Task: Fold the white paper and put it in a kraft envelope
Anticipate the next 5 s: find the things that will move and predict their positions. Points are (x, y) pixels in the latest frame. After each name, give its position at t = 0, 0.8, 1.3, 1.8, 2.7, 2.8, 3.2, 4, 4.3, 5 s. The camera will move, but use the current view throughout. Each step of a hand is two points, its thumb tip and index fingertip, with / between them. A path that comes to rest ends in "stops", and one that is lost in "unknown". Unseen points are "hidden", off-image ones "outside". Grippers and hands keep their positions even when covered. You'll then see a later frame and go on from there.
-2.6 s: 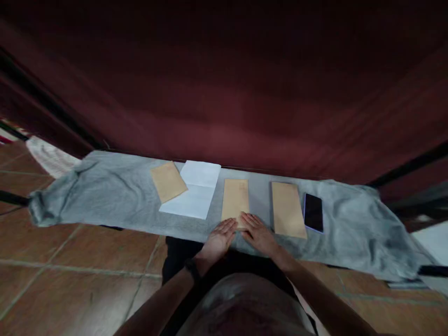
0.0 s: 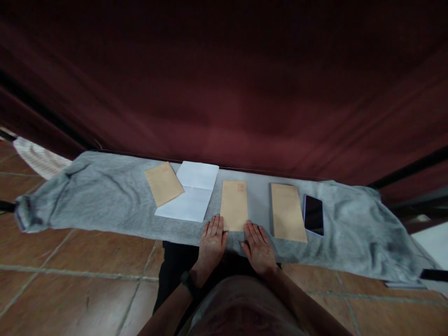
kraft envelope: (234, 205) (244, 198) (237, 205) stops
right hand: (244, 242)/(244, 226) (247, 218)/(238, 223) (243, 237)/(238, 225) (240, 242)/(238, 225) (250, 238)/(245, 237) (252, 237)/(247, 237) (253, 235)/(246, 225) (243, 240)/(239, 226) (236, 214)/(237, 201) (237, 226)/(236, 212)

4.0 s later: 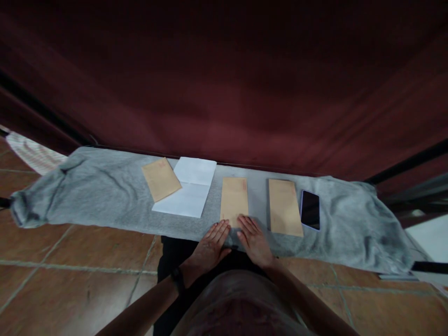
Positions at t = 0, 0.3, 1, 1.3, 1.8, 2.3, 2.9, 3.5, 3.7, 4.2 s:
kraft envelope: (234, 202) (234, 202) (234, 201) (234, 201) (235, 202) (272, 191) (282, 204) (284, 209) stops
left hand: (229, 250)/(232, 229) (228, 249)/(231, 229) (230, 248)/(232, 228) (225, 232)/(225, 220) (229, 217)/(226, 219) (271, 212)/(266, 211) (274, 220)/(271, 219) (196, 221)/(193, 210) (189, 220)/(196, 208) (188, 217)/(198, 212)
right hand: (240, 235)/(236, 221) (233, 210)/(234, 196) (234, 222)/(233, 207) (241, 230)/(243, 214) (242, 227)/(243, 213) (287, 220)/(280, 210) (293, 236)/(285, 223) (244, 225)/(233, 218) (236, 226)/(225, 219) (237, 226)/(226, 219)

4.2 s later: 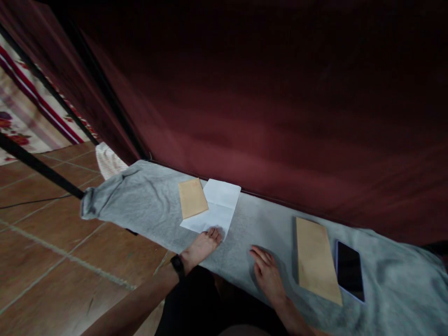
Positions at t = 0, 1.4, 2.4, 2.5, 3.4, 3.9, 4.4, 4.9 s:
white sheet of paper: (214, 207) (242, 236) (246, 238) stops
left hand: (211, 241)/(221, 238) (260, 233)/(261, 221) (226, 237)/(230, 227) (227, 234)/(233, 224) (248, 224)/(251, 213) (238, 218)/(237, 205) (244, 246)/(247, 228) (227, 247)/(226, 231)
right hand: (260, 264)/(249, 253) (266, 283)/(251, 257) (279, 287)/(262, 254) (279, 282)/(262, 255) (248, 215)/(248, 207) (263, 218)/(268, 209) (248, 242)/(250, 228) (263, 253)/(269, 237)

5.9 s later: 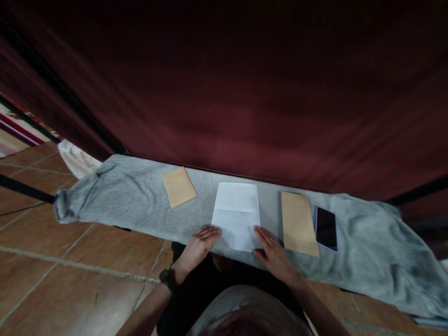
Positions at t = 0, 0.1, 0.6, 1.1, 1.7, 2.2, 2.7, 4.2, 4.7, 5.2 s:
white sheet of paper: (236, 215) (236, 214) (236, 205) (237, 208) stops
left hand: (215, 241)/(223, 237) (215, 238)/(221, 236) (216, 213)/(214, 205) (215, 215)/(213, 201) (232, 216)/(234, 204) (235, 214)/(238, 201) (233, 213)/(232, 200) (233, 205)/(234, 194) (237, 211)/(241, 200) (240, 219)/(242, 208)
right hand: (257, 251)/(254, 231) (259, 252)/(255, 230) (259, 223)/(254, 221) (260, 221)/(259, 212) (253, 219)/(252, 209) (235, 208)/(234, 199) (246, 207)/(250, 197) (239, 207)/(240, 197) (245, 209)/(247, 198) (245, 209)/(247, 198)

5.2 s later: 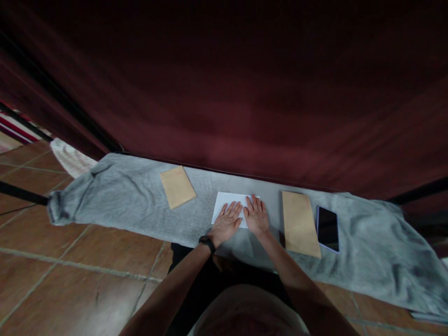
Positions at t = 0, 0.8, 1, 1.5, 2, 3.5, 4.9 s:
white sheet of paper: (237, 210) (237, 210) (237, 211) (237, 210) (237, 210) (237, 193) (240, 213)
left hand: (240, 220)/(242, 208) (236, 243)/(239, 228) (236, 243)/(238, 228) (237, 242)/(238, 227) (236, 216)/(235, 204) (230, 197)/(229, 197) (238, 217)/(239, 204)
right hand: (246, 209)/(247, 198) (256, 220)/(259, 208) (243, 226)/(242, 214) (238, 210)/(238, 201) (241, 210)/(245, 199) (234, 216)/(238, 199) (238, 212)/(239, 202)

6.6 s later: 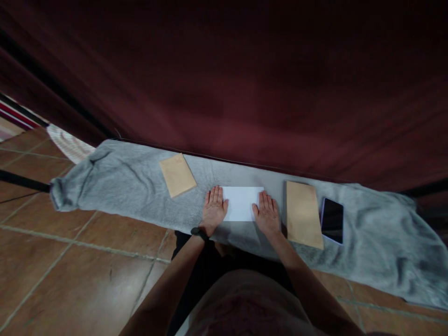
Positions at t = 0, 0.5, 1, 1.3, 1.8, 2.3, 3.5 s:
left hand: (226, 201)/(221, 189) (249, 209)/(248, 195) (226, 209)/(221, 195) (226, 209)/(224, 195) (230, 221)/(227, 206) (245, 230)/(247, 215) (236, 197)/(235, 188)
right hand: (255, 206)/(261, 194) (256, 206)/(261, 194) (259, 211)/(265, 199) (255, 216)/(257, 203) (252, 223)/(258, 208) (256, 224)/(262, 208) (258, 224)/(260, 210)

